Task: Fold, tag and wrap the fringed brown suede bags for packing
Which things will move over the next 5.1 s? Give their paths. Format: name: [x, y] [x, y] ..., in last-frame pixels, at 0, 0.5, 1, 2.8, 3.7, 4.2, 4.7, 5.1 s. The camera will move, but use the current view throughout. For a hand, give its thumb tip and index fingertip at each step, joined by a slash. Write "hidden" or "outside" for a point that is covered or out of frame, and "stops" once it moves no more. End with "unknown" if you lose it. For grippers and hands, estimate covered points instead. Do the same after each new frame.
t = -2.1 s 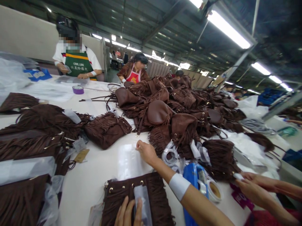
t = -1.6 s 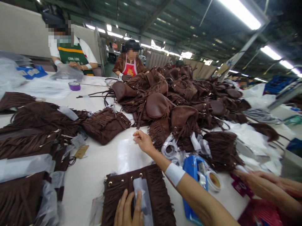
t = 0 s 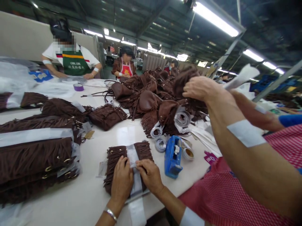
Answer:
fringed brown suede bag: [130, 168] [131, 168] [131, 169] [128, 171] [127, 171] [130, 169] [126, 174] [126, 171]
translucent white wrapping strip: [133, 161] [133, 160] [133, 163] [133, 167] [133, 169] [134, 166] [132, 172] [130, 166]
small piece of clear tape: hidden hidden hidden [179, 160] [180, 169] [179, 172] [154, 173] [134, 174]
left hand: [129, 169]/[130, 160] [128, 168]/[130, 159] [127, 168]/[128, 156] [133, 170]/[132, 167] stops
right hand: [139, 168]/[136, 169] [137, 171]/[134, 169] [139, 175]/[134, 175] [180, 159]/[180, 161] [179, 173]/[181, 177] [177, 173]/[179, 177] unknown

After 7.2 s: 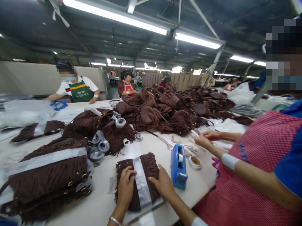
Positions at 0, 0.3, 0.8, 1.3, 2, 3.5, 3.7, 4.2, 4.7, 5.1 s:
fringed brown suede bag: [139, 181] [140, 181] [139, 180] [138, 179] [137, 175] [139, 181] [140, 180] [143, 176] [145, 175] [147, 175]
translucent white wrapping strip: [142, 181] [141, 181] [141, 181] [140, 180] [140, 175] [141, 181] [142, 180] [143, 171] [145, 169] [147, 170]
left hand: [130, 176]/[134, 175] [119, 177]/[114, 177] [139, 171]/[133, 160] [139, 170]/[130, 160] [135, 177]/[128, 165] [132, 212]/[128, 191] [133, 212]/[128, 191] [161, 192]/[162, 179] [155, 181]/[155, 179] [164, 190]/[161, 178]
right hand: [152, 177]/[158, 166] [154, 173]/[159, 165] [139, 166]/[139, 154] [140, 164]/[141, 154] [144, 177]/[144, 163] [159, 205]/[158, 179] [165, 199]/[167, 182] [166, 194]/[163, 190] [168, 191]/[165, 182] [165, 181]/[163, 179]

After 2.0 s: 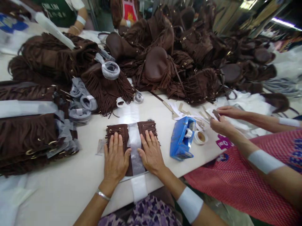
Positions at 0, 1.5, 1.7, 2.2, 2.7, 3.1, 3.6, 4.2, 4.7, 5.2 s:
fringed brown suede bag: [132, 148] [134, 154] [136, 155] [140, 153] [142, 151] [145, 152] [144, 151] [144, 152] [143, 149] [139, 146]
translucent white wrapping strip: [135, 148] [136, 155] [138, 155] [141, 147] [143, 145] [145, 147] [145, 143] [145, 144] [143, 141] [139, 139]
left hand: [130, 150]/[121, 136] [124, 180]/[121, 163] [125, 183]/[120, 166] [158, 169]/[162, 157] [153, 158]/[153, 154] [162, 168]/[160, 154] [158, 152]/[152, 153] [161, 155]/[154, 154] [160, 147]/[165, 140] [157, 145]/[161, 137]
right hand: [140, 150]/[142, 136] [154, 177]/[157, 155] [161, 174]/[166, 159] [163, 170]/[161, 165] [165, 165]/[163, 156] [164, 156]/[162, 154] [163, 163]/[163, 158] [166, 160]/[163, 157] [161, 162]/[161, 157] [159, 163]/[159, 161]

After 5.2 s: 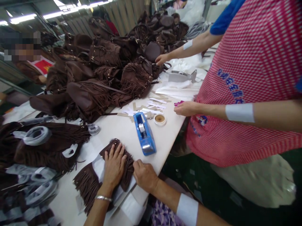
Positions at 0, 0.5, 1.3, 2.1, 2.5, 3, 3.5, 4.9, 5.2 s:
fringed brown suede bag: [103, 175] [104, 175] [104, 176] [106, 180] [94, 198] [105, 186] [102, 182] [99, 186] [87, 198]
translucent white wrapping strip: [99, 168] [100, 169] [101, 171] [99, 173] [97, 194] [105, 185] [103, 178] [102, 185] [90, 197]
left hand: [124, 157]/[125, 147] [130, 159]/[125, 146] [131, 159]/[125, 146] [126, 164]/[119, 151] outside outside/[94, 220] [107, 189]/[82, 188] [79, 212]/[85, 198] outside/[69, 214]
right hand: [135, 171]/[134, 169] [138, 169]/[136, 168] [138, 167]/[137, 168] [142, 168]/[133, 168] [108, 179]/[102, 174] [110, 176]/[103, 167] [110, 168]/[102, 159] [106, 164]/[110, 165] [92, 170]/[96, 170]

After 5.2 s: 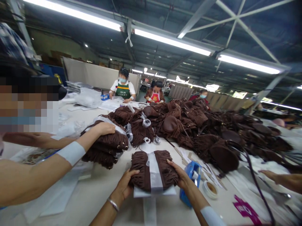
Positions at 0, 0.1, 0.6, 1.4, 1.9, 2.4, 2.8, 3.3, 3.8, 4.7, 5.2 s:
fringed brown suede bag: [153, 171] [151, 172] [132, 189] [124, 193] [125, 186] [127, 187] [125, 189] [125, 184] [126, 189] [121, 187] [120, 167]
translucent white wrapping strip: [155, 172] [152, 173] [134, 191] [126, 190] [127, 183] [128, 184] [126, 177] [126, 173] [126, 176] [117, 189] [120, 167]
left hand: [139, 171]/[141, 166] [136, 173]/[137, 166] [112, 189]/[111, 180] [124, 187]/[121, 177] [121, 185]/[122, 178] [123, 183]/[126, 172] [133, 192]/[131, 174] [130, 192]/[130, 174] [131, 193]/[130, 174] [97, 192]/[104, 189] [104, 172]/[102, 171]
right hand: [167, 162]/[163, 164] [166, 163]/[162, 165] [148, 182]/[144, 184] [138, 184]/[135, 182] [140, 184]/[134, 185] unknown

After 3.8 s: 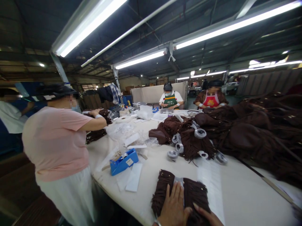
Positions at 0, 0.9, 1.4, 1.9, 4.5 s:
fringed brown suede bag: [180, 201] [175, 196] [172, 175] [168, 164] [162, 137]
translucent white wrapping strip: [179, 187] [172, 196] [172, 175] [167, 164] [161, 138]
left hand: [188, 210]/[184, 187] [155, 189]/[160, 190] [159, 174]/[158, 174] [159, 165]/[156, 155] [152, 134]/[150, 137]

